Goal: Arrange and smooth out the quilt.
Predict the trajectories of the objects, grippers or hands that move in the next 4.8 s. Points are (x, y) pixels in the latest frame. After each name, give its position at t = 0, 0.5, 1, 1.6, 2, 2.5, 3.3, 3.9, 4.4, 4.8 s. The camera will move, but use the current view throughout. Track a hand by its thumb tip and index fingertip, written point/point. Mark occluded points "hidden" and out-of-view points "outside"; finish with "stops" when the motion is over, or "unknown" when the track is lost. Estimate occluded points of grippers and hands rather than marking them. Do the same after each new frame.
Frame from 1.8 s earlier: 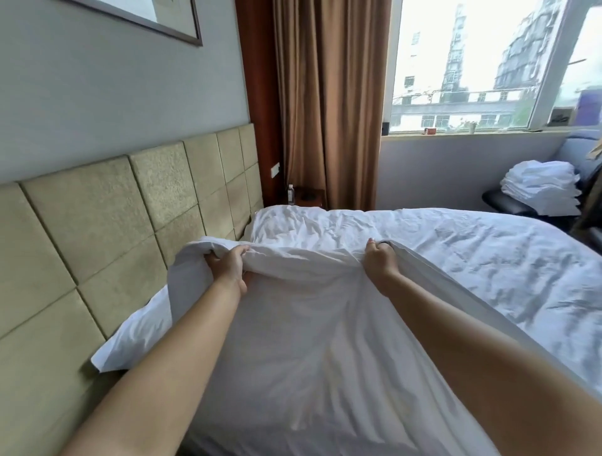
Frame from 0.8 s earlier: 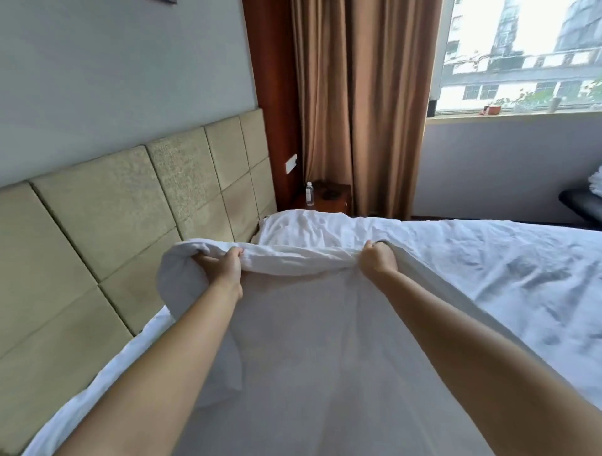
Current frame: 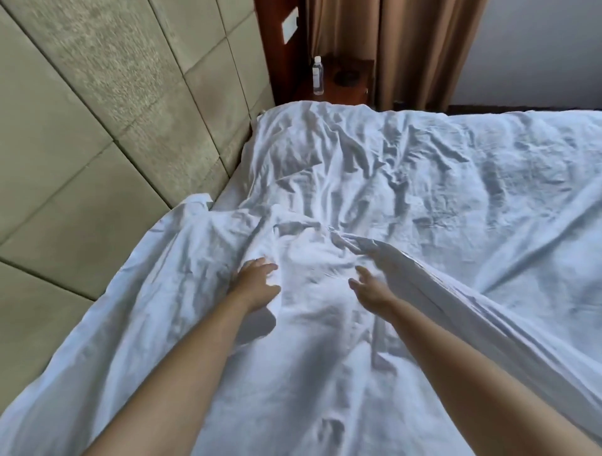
white quilt: (395, 254) (446, 310) (417, 399) (323, 316) (328, 310) (274, 284) (179, 347) (237, 336) (286, 281) (295, 252)
left hand: (280, 288)/(276, 266) (237, 347)/(254, 318) outside/(164, 419) (172, 438)/(170, 428) (160, 395)/(152, 410) (104, 425)/(91, 440) outside (57, 437)/(75, 415) (150, 305)/(144, 286) (180, 242)/(177, 255)
right hand: (349, 279)/(355, 268) (321, 325)/(326, 299) (272, 389)/(283, 352) (211, 356)/(234, 327) (226, 330)/(242, 296) (152, 340)/(158, 307) (130, 375)/(132, 354) (127, 382)/(123, 360) (185, 310)/(188, 293) (212, 280)/(215, 269)

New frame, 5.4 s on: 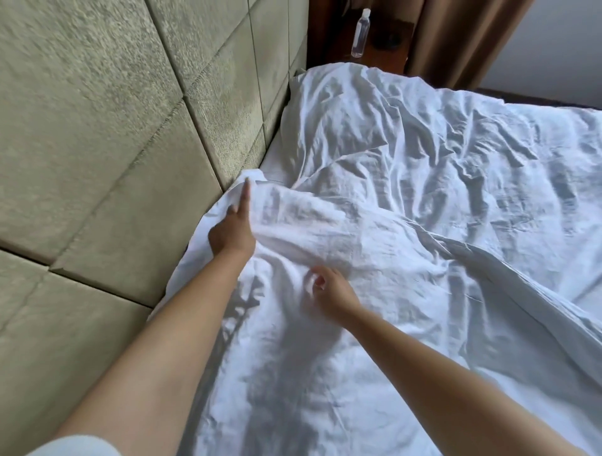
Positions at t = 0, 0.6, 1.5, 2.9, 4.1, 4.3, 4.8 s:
white quilt: (423, 254) (446, 290) (564, 424) outside outside outside outside
left hand: (238, 225)/(243, 179) (258, 264)/(229, 233) (316, 421)/(312, 375) outside outside outside outside
right hand: (320, 285)/(309, 272) (327, 301)/(322, 278) (381, 432)/(371, 383) outside outside outside outside

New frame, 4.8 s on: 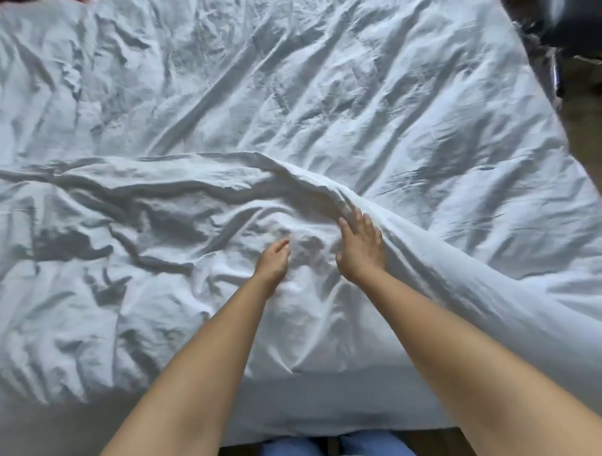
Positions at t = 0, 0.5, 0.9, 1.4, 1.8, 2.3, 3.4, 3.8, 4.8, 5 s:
white quilt: (273, 179) (300, 190) (351, 208) (451, 198) (487, 222) (576, 189) outside outside outside outside
left hand: (288, 245)/(290, 238) (356, 311)/(359, 298) (457, 358)/(445, 342) (597, 308)/outside outside outside outside outside outside outside
right hand: (339, 250)/(342, 215) (409, 339)/(411, 316) (490, 389)/(488, 354) outside outside outside outside outside outside outside

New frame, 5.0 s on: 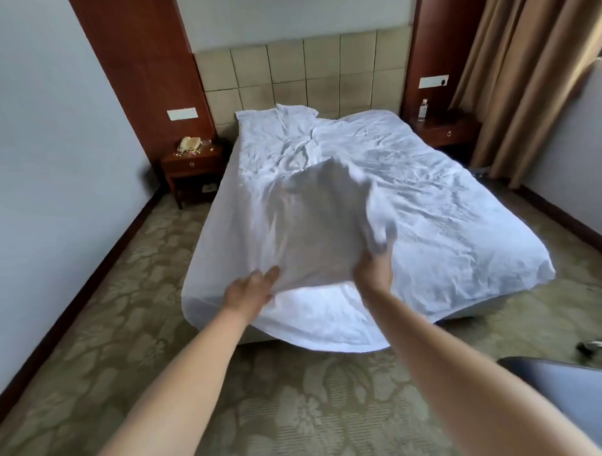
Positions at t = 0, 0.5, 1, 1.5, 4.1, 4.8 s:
white quilt: (362, 197) (344, 189) (342, 188) (340, 190) (370, 212) (373, 208)
left hand: (274, 286)/(273, 267) (235, 282)/(235, 280) (233, 297)/(244, 274) (237, 267)/(231, 267) (282, 350)/(286, 349) (293, 338)/(299, 342)
right hand: (368, 266)/(381, 238) (330, 248)/(324, 230) (336, 260)/(339, 250) (346, 257)/(349, 246) (412, 339)/(416, 345) (352, 322)/(357, 313)

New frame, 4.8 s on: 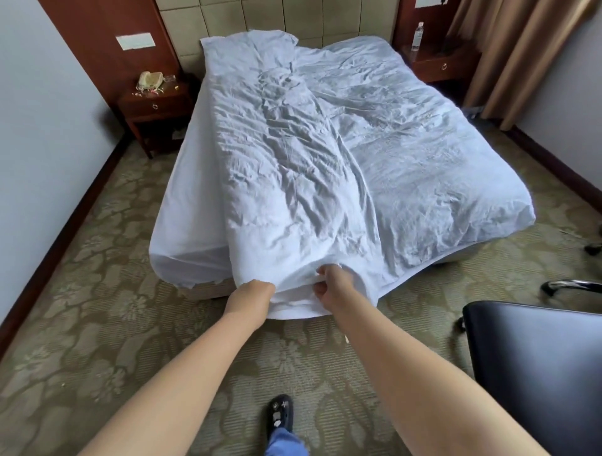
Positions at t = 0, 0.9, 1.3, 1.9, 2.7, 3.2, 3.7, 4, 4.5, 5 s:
white quilt: (343, 150) (336, 145) (344, 159) (338, 154) (342, 149) (337, 159) (340, 168) (349, 175) (351, 174) (354, 175)
left hand: (253, 297)/(261, 301) (249, 281)/(266, 268) (243, 313)/(256, 317) (239, 255)/(236, 269) (258, 242)/(267, 254) (238, 283)/(241, 296) (239, 333)/(231, 334) (238, 335)/(238, 336) (264, 336)/(260, 319) (247, 344)/(247, 349)
right hand: (318, 279)/(324, 268) (364, 180)/(362, 140) (348, 308)/(352, 310) (296, 269)/(298, 269) (315, 229)/(311, 240) (304, 291)/(305, 295) (327, 323)/(328, 325) (317, 336)/(315, 334) (294, 310)/(294, 307) (301, 324)/(294, 323)

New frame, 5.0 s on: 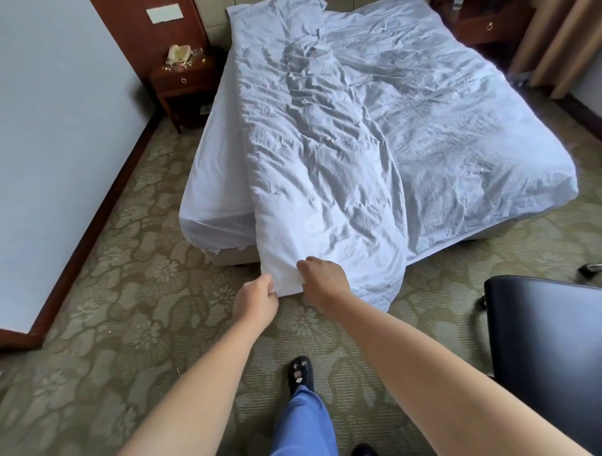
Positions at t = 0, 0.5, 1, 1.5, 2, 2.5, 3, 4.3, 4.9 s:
white quilt: (372, 132) (357, 129) (357, 129) (357, 129) (357, 129) (357, 129) (357, 129) (487, 38) (468, 18)
left hand: (263, 292)/(263, 294) (270, 288)/(277, 276) (310, 198)/(315, 189) (379, 152)/(383, 143) (428, 129)/(431, 122) (493, 125)/(497, 121) (545, 136)/(547, 129) (530, 81)/(539, 79) (522, 51)/(517, 61)
right hand: (313, 276)/(307, 275) (338, 285)/(338, 259) (351, 211)/(358, 183) (414, 158)/(420, 139) (465, 130)/(471, 118) (526, 129)/(534, 126) (569, 142)/(570, 151) (571, 92)/(569, 115) (518, 58)/(522, 58)

